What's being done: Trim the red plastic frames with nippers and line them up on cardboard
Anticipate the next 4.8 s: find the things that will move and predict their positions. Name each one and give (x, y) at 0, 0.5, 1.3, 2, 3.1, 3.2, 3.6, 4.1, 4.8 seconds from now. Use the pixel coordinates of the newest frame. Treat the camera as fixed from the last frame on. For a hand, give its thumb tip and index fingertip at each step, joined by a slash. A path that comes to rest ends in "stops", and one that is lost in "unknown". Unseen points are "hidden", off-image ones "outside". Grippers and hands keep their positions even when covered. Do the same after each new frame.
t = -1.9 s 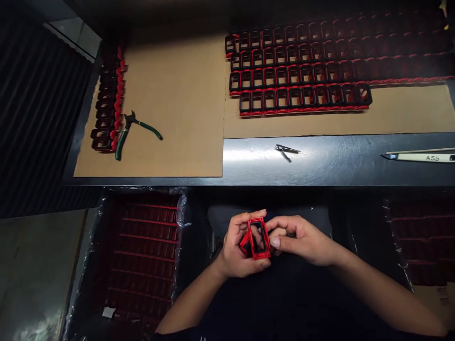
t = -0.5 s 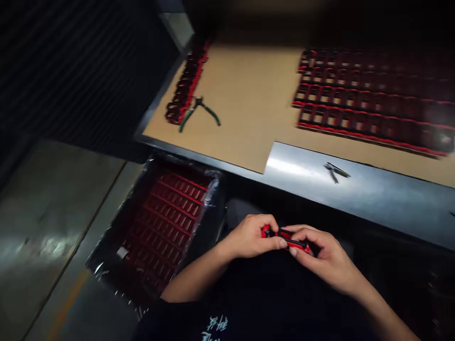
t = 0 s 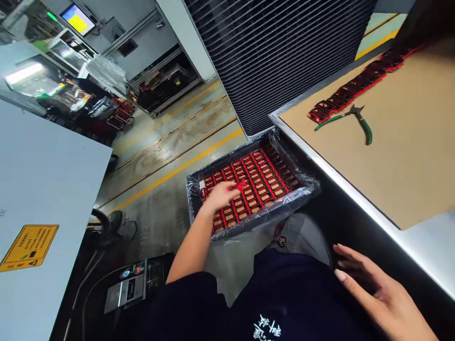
red and black plastic frame: hidden hidden (217, 182) (381, 319) (380, 316) (383, 314) (384, 319) (383, 316) (383, 305)
left hand: (241, 195)/(240, 192) (205, 183)/(199, 184) (226, 170)/(226, 173) (368, 333)/(363, 312) (358, 309)/(372, 288) (372, 320)/(370, 300) outside/(378, 305) (372, 337)/(410, 311) (358, 305)/(414, 288)
right hand: (338, 273)/(335, 247) (342, 278)/(337, 262) (335, 273)/(330, 259) (385, 301)/(377, 292) (385, 330)/(376, 318) (384, 332)/(382, 322) (388, 335)/(377, 323) (395, 333)/(392, 314) outside

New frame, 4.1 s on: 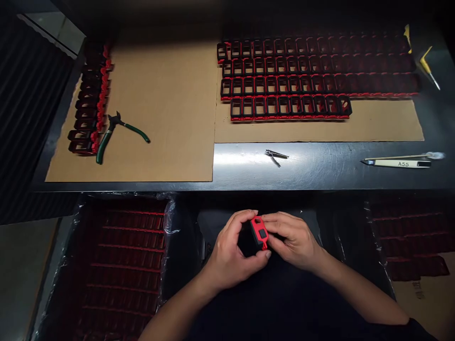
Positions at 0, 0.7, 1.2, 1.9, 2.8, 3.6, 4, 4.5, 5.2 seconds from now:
red and black plastic frame: (256, 234) (253, 227) (248, 231) (258, 232) (264, 241) (267, 242) (267, 244) (269, 256) (249, 257)
metal nail clipper: (276, 155) (276, 155) (287, 217) (273, 255) (287, 239) (283, 248) (284, 253) (286, 274) (291, 149)
left hand: (265, 249)/(257, 216) (253, 238)/(248, 204) (257, 248)/(245, 210) (252, 218)/(263, 237) (275, 265)/(263, 218) (278, 268)/(266, 222) (279, 268)/(267, 224) (275, 274)/(269, 233) (267, 278)/(236, 242)
right hand: (266, 232)/(254, 230) (279, 170)/(290, 148) (297, 220)/(290, 210) (280, 263)/(273, 247) (292, 246)/(293, 242) (284, 260)/(285, 261) (284, 263)/(284, 264) (287, 284)/(278, 284) (280, 227)/(270, 220)

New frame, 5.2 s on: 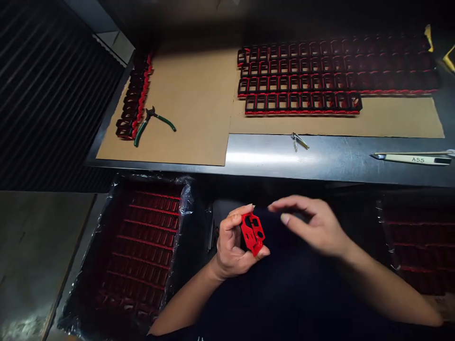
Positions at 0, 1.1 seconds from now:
red and black plastic frame: (252, 233) (255, 208)
left hand: (268, 255)/(241, 217) (265, 234)/(249, 192)
right hand: (283, 211)/(274, 204) (263, 210)/(253, 211)

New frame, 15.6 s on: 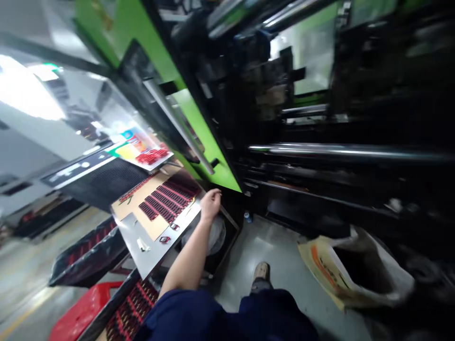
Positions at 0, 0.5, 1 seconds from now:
left hand: (218, 192)/(219, 191) (163, 153)/(161, 154) (230, 197)/(230, 206)

